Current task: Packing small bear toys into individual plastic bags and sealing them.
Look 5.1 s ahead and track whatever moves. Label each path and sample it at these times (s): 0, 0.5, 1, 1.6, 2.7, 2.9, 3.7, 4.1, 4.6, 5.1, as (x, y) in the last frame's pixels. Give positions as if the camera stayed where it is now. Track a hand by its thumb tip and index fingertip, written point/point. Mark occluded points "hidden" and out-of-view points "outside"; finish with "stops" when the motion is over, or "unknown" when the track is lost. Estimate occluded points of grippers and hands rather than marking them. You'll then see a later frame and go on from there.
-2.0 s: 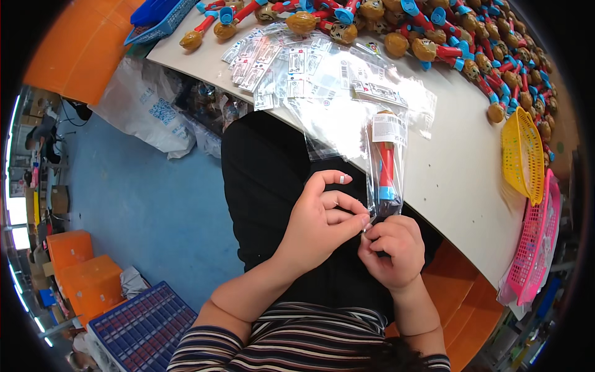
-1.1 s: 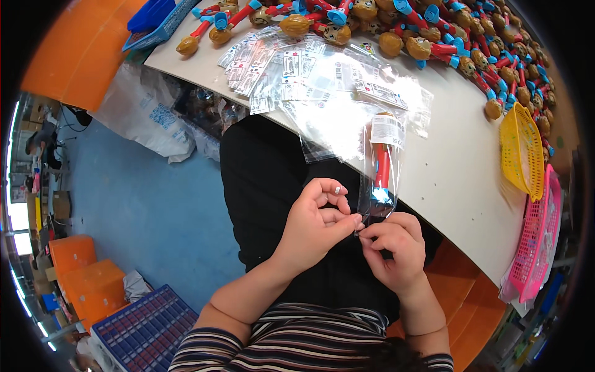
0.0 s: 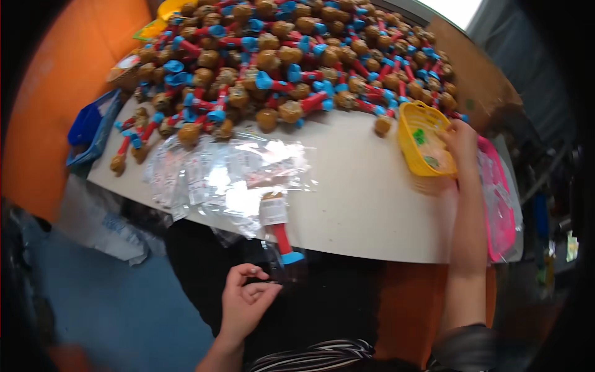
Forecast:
bear toy with red body and blue base: (280, 230) (280, 230) (280, 230) (294, 205) (301, 215) (308, 215) (330, 223) (337, 218) (331, 229) (321, 233)
clear plastic bag with white label: (279, 223) (279, 223) (279, 223) (290, 200) (297, 206) (303, 208) (324, 215) (330, 209) (318, 221) (303, 227)
left hand: (275, 290)/(256, 269) (291, 252)/(276, 235) (268, 252)/(262, 240) (291, 262)/(298, 255) (303, 256)/(286, 240) (300, 252)/(281, 236) (316, 259)/(294, 229) (321, 244)/(295, 215) (330, 204)/(285, 182) (312, 216)/(310, 198)
right hand: (446, 139)/(448, 129) (359, 242)/(351, 222) (349, 251)/(341, 246) (344, 249)/(333, 244) (353, 242)/(361, 235) (353, 242)/(363, 235) (370, 254)/(383, 233) (347, 249)/(365, 226) (356, 250)/(373, 225) (366, 240)/(391, 213)

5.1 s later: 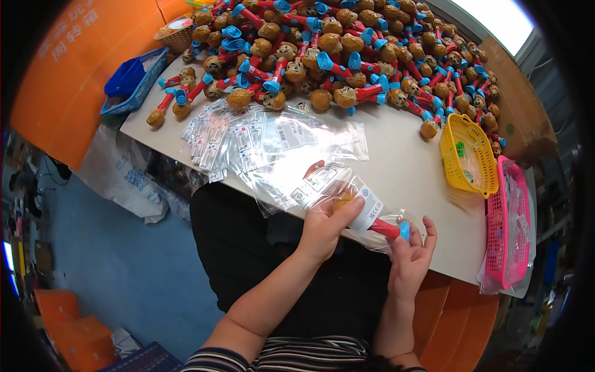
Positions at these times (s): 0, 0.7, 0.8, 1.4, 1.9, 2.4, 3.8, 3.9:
bear toy with red body and blue base: (370, 219) (330, 216) (321, 214) (187, 224) hidden hidden hidden hidden
clear plastic bag with white label: (355, 208) (319, 206) (310, 204) (184, 222) hidden hidden hidden hidden
clear plastic bag with white label: hidden hidden hidden hidden hidden (321, 173) (337, 174) (335, 175)
left hand: (357, 202)/(356, 185) (316, 201)/(311, 171) (302, 203)/(295, 169) (162, 215)/(170, 198) (155, 154)/(150, 152) (319, 196)/(323, 168) (366, 213)/(365, 196) (368, 215)/(367, 198)
right hand: (399, 238)/(426, 218) (351, 243)/(381, 212) (345, 243)/(377, 210) (308, 241)/(333, 197) (371, 213)/(377, 199) (397, 118)/(402, 100) (378, 204)/(383, 185) (377, 205)/(384, 186)

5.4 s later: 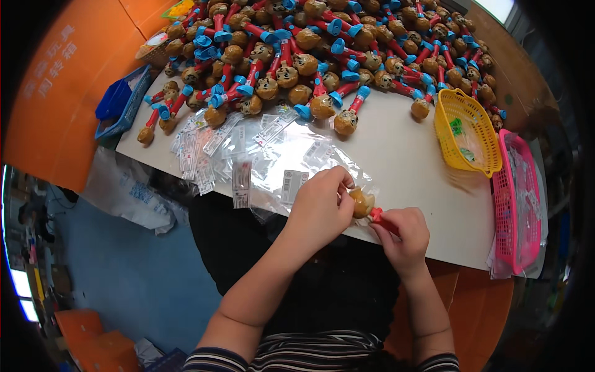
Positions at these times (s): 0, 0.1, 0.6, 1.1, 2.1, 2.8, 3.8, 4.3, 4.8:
bear toy with red body and blue base: (377, 215) (379, 215) (371, 222) (352, 204) (347, 201) (369, 189) (317, 189) (321, 185) (327, 193)
clear plastic bag with white label: (299, 189) (307, 179) (330, 165) (330, 163) (320, 175) (364, 170) (315, 179) (316, 181) (323, 189)
left hand: (349, 194)/(349, 185) (349, 195)/(349, 186) (364, 208)/(369, 200) (359, 218)/(362, 209) (372, 233)/(380, 220) (379, 228)/(387, 208) (323, 234)/(324, 217) (327, 228)/(323, 218) (309, 157)/(293, 134)
right hand: (376, 222)/(384, 213) (377, 219)/(383, 213) (379, 211)/(376, 210) (365, 242)/(380, 229) (370, 234)/(381, 228) (377, 230)/(392, 207) (345, 229)/(363, 186) (339, 222)/(346, 201) (350, 229)/(356, 212)

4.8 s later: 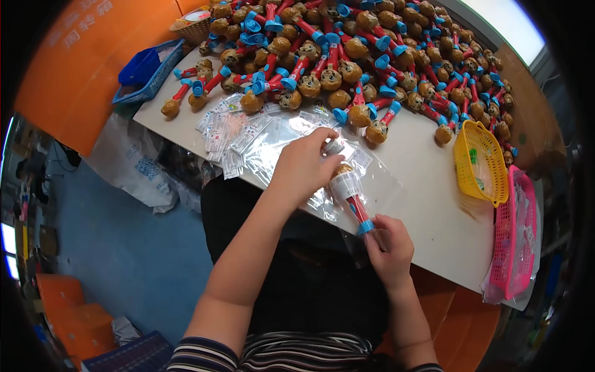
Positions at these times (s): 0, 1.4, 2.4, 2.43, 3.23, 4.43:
bear toy with red body and blue base: (353, 198) (350, 192) (366, 199) (366, 199) (367, 201) (360, 238)
clear plastic bag with white label: (351, 193) (351, 191) (366, 197) (367, 197) (366, 197) (357, 251)
left hand: (343, 161)/(331, 136) (352, 226)/(319, 185) (348, 260)/(355, 255) (348, 264)/(355, 259) (362, 271)/(372, 266) (493, 151)/(491, 140)
right hand: (367, 236)/(377, 220) (376, 237)/(386, 212) (374, 262)/(387, 237) (372, 263)/(385, 237) (377, 263)/(386, 242) (433, 272)/(439, 262)

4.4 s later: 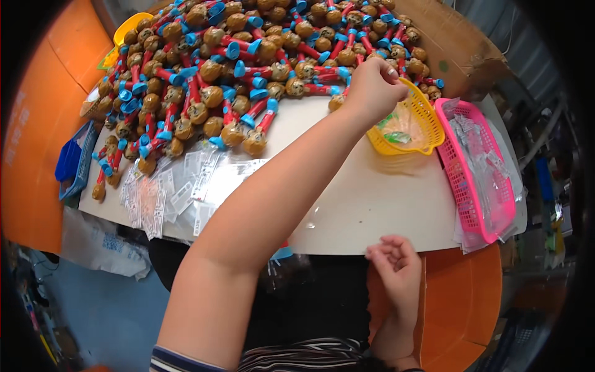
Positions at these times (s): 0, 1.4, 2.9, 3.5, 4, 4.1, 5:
bear toy with red body and blue base: (281, 247) (280, 230) (273, 277) (280, 261) (278, 258) (283, 264) (278, 252)
clear plastic bag with white label: (284, 260) (274, 222) (256, 268) (262, 253) (263, 247) (268, 252) (270, 245)
left hand: (400, 95)/(392, 84) (269, 280)/(269, 277) (240, 262)/(248, 235) (235, 244)/(248, 223) (233, 239)/(247, 225) (235, 240)/(253, 227) (254, 242)/(244, 222)
right hand: (377, 252)/(383, 239) (319, 273)/(317, 269) (298, 296)/(305, 257) (303, 288)/(306, 266) (304, 282)/(301, 258) (308, 279)/(304, 256) (292, 287)/(297, 263)

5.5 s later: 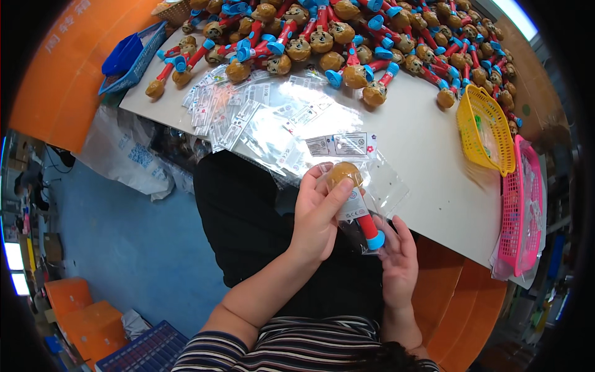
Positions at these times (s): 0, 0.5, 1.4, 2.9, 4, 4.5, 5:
bear toy with red body and blue base: (358, 206) (363, 209) (328, 200) hidden hidden hidden hidden
clear plastic bag with white label: (351, 195) (358, 197) (318, 192) hidden hidden hidden hidden
clear plastic bag with white label: hidden hidden (348, 161) (344, 148) (350, 167) (351, 164) (340, 164)
bear toy with red body and blue base: (381, 85) (381, 85) (381, 85) (381, 85) (381, 85) (381, 85) (420, 138)
left hand: (342, 181)/(344, 166) (363, 186)/(349, 169) (321, 169)/(309, 155) (371, 197)/(369, 171) (370, 219)/(370, 198) (360, 213)/(367, 201) (359, 207)/(365, 197)
right hand: (386, 257)/(397, 219) (375, 241)/(386, 226) (379, 247)/(389, 211) (398, 186)/(412, 165) (379, 196)/(387, 176) (410, 106)/(406, 82) (427, 145)/(425, 131)

